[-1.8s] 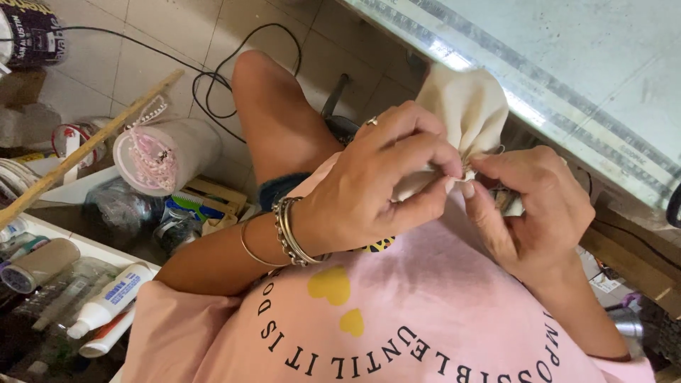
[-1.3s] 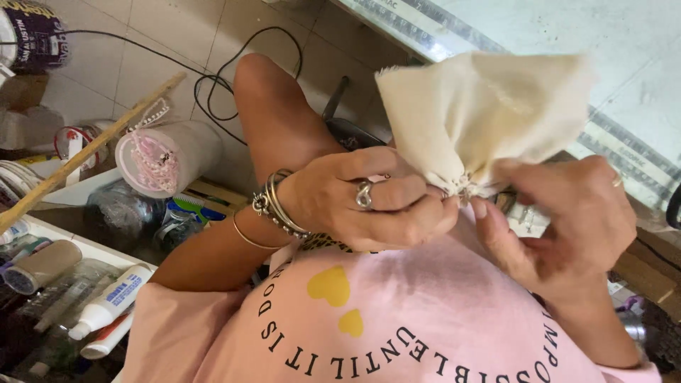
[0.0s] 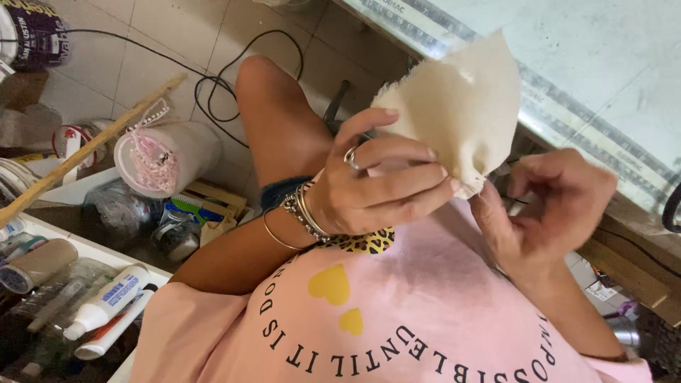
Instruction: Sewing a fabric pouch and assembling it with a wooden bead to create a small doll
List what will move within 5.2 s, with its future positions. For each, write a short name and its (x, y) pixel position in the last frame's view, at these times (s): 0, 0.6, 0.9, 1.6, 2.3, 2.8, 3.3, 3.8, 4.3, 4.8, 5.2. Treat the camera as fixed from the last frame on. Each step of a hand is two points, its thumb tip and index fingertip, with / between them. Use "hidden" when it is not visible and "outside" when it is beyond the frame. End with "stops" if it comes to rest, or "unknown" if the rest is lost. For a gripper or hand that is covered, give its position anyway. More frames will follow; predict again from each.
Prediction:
cream fabric pouch: (458, 115) (448, 131) (478, 121) (476, 138) (487, 128) (490, 140) (485, 155) (472, 174) (478, 151) (461, 124) (462, 115)
left hand: (444, 179)/(453, 190) (448, 190)/(460, 200) (454, 190)/(451, 178) (445, 185)/(453, 174) (454, 182)/(455, 170) (464, 180)/(456, 173) (465, 188)/(464, 161) (455, 208)/(469, 197) (459, 211)/(446, 175) (461, 187)/(454, 176) (458, 187)/(452, 185)
right hand: (484, 177)/(530, 166) (466, 178)/(496, 188) (475, 166)/(492, 176) (462, 191)/(487, 179) (487, 165)/(513, 186) (471, 183)/(483, 163) (488, 169)/(501, 176) (490, 197)/(498, 190) (491, 198)/(510, 201) (487, 188)/(501, 171) (477, 182)/(493, 182)

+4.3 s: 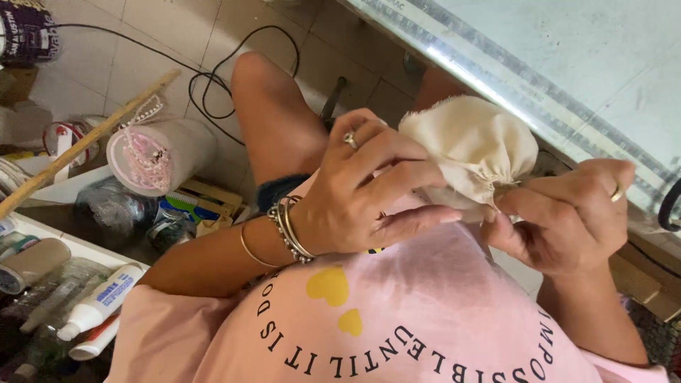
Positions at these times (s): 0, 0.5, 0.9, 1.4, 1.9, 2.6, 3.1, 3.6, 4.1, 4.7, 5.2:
cream fabric pouch: (472, 147) (453, 120) (454, 111) (433, 111) (443, 107) (477, 128) (472, 130) (455, 128) (468, 134) (463, 118) (460, 124)
left hand: (452, 210)/(438, 174) (454, 186)/(445, 175) (449, 188)/(443, 185) (453, 177)/(453, 170) (446, 176)/(450, 167) (457, 186)/(451, 171) (435, 218)/(431, 231) (420, 176)/(423, 195) (418, 166)/(417, 189) (446, 182)/(433, 175) (441, 194)/(429, 182)
right hand: (486, 195)/(505, 197) (482, 185)/(496, 166) (472, 179)/(487, 178) (468, 180)/(484, 158) (454, 164)/(475, 160) (478, 176)/(499, 187) (469, 185)/(495, 196) (462, 183)/(472, 176) (466, 187)/(487, 189) (453, 166)/(469, 174) (448, 177)/(460, 177)

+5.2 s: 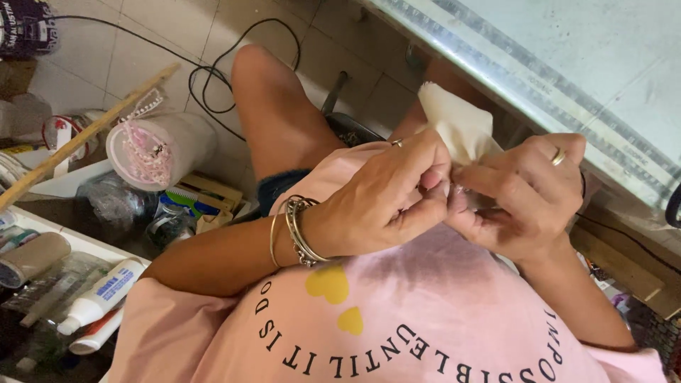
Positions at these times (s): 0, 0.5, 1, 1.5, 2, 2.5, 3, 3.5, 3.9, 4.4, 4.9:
cream fabric pouch: (460, 123) (461, 128) (446, 126) (451, 120) (449, 116) (464, 127) (442, 134) (447, 129) (443, 130) (435, 134) (432, 201)
left hand: (441, 194)/(430, 182) (442, 207)/(437, 188) (440, 189)/(435, 168) (437, 182)/(422, 154) (452, 177)/(447, 166) (453, 154)/(459, 148) (452, 184)/(457, 173) (451, 185)/(453, 177) (449, 188)/(448, 182) (439, 359)/(484, 348) (456, 208)/(468, 164)
right hand: (448, 177)/(460, 176) (457, 174)/(476, 178) (453, 164)/(478, 140) (460, 158)/(483, 147) (469, 157)/(481, 151) (468, 171)/(516, 116) (450, 171)/(467, 167) (450, 169)/(466, 175) (451, 171)/(463, 175) (476, 177)/(475, 181) (467, 198)/(472, 198)

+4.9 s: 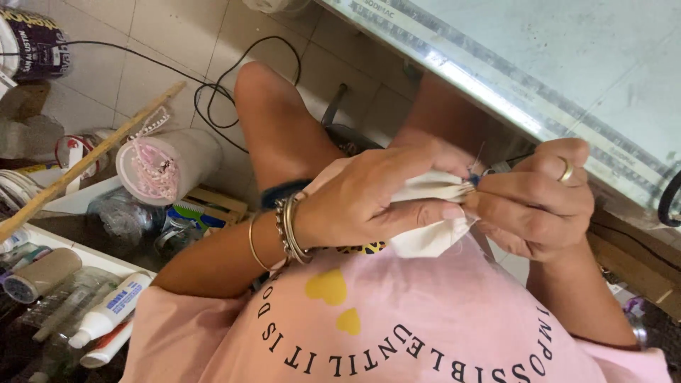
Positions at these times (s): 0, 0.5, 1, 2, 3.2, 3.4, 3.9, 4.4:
cream fabric pouch: (430, 207) (430, 201) (426, 185) (416, 195) (409, 224) (409, 230) (418, 227) (417, 226)
sewing needle with thread: hidden (495, 216) (487, 219) (473, 164) hidden hidden hidden hidden
left hand: (451, 214)/(463, 171) (451, 207)/(459, 167) (452, 202)/(463, 162) (430, 197)/(434, 159) (431, 203)/(434, 187) (432, 211)/(437, 203) (449, 205)/(453, 199) (446, 205)/(450, 198)
right hand: (465, 205)/(470, 205) (512, 220)/(514, 226) (502, 212)/(499, 227) (511, 164)/(495, 167) (453, 184)/(458, 184) (451, 192)/(455, 195) (475, 187)/(478, 185) (468, 204)/(469, 195)

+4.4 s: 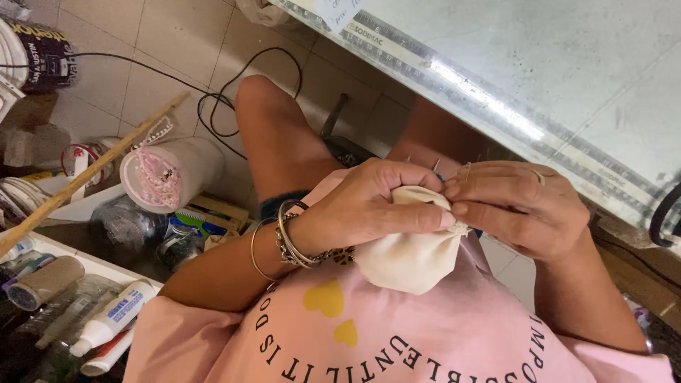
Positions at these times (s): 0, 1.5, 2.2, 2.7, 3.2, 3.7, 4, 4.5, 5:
cream fabric pouch: (411, 243) (409, 240) (413, 239) (409, 239) (413, 241) (414, 225) (412, 220) (402, 195) (402, 190)
sewing needle with thread: hidden (449, 187) (448, 188) (447, 188) (449, 195) (452, 201) (446, 205) (462, 289) (471, 294)
left hand: (438, 223)/(442, 216) (434, 224)/(440, 209) (432, 225)/(437, 205) (427, 224)/(435, 208) (429, 235)/(441, 208) (427, 230)/(436, 198) (430, 220)/(440, 185) (403, 190)/(416, 162) (401, 202)/(382, 171)
right hand: (459, 222)/(460, 214) (462, 201)/(456, 199) (445, 191)/(451, 203) (436, 186)/(446, 204) (446, 201)/(447, 208) (453, 223)/(463, 227) (423, 215)/(445, 220) (586, 333)/(574, 341) (501, 302)/(479, 286)

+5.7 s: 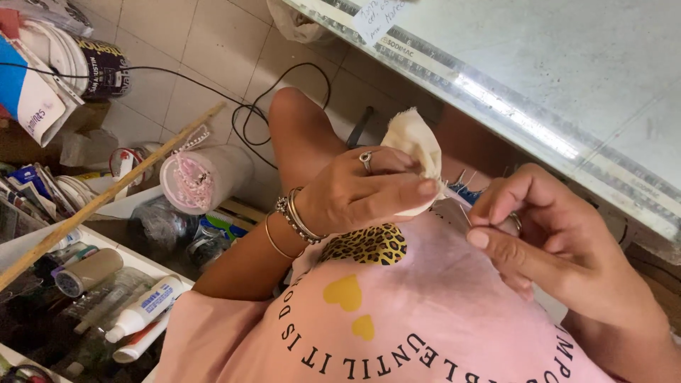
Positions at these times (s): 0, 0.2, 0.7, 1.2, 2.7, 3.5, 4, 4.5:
cream fabric pouch: (415, 154) (418, 157) (417, 171) (419, 183) (393, 174) (393, 179) (417, 190) (423, 188)
sewing needle with thread: (466, 216) (467, 213) (458, 195) (491, 171) (642, 240) (567, 220) (480, 196) (454, 188)
left hand: (425, 195)/(435, 185) (423, 195)/(434, 178) (420, 205)/(441, 163) (421, 214)/(442, 182) (409, 180)/(404, 157) (409, 183)/(401, 161) (429, 192)/(424, 167) (436, 194)/(432, 165)
right hand: (485, 242)/(497, 224) (480, 234)/(501, 218) (475, 224)/(510, 205) (522, 165)/(515, 119) (632, 105)/(624, 108) unknown

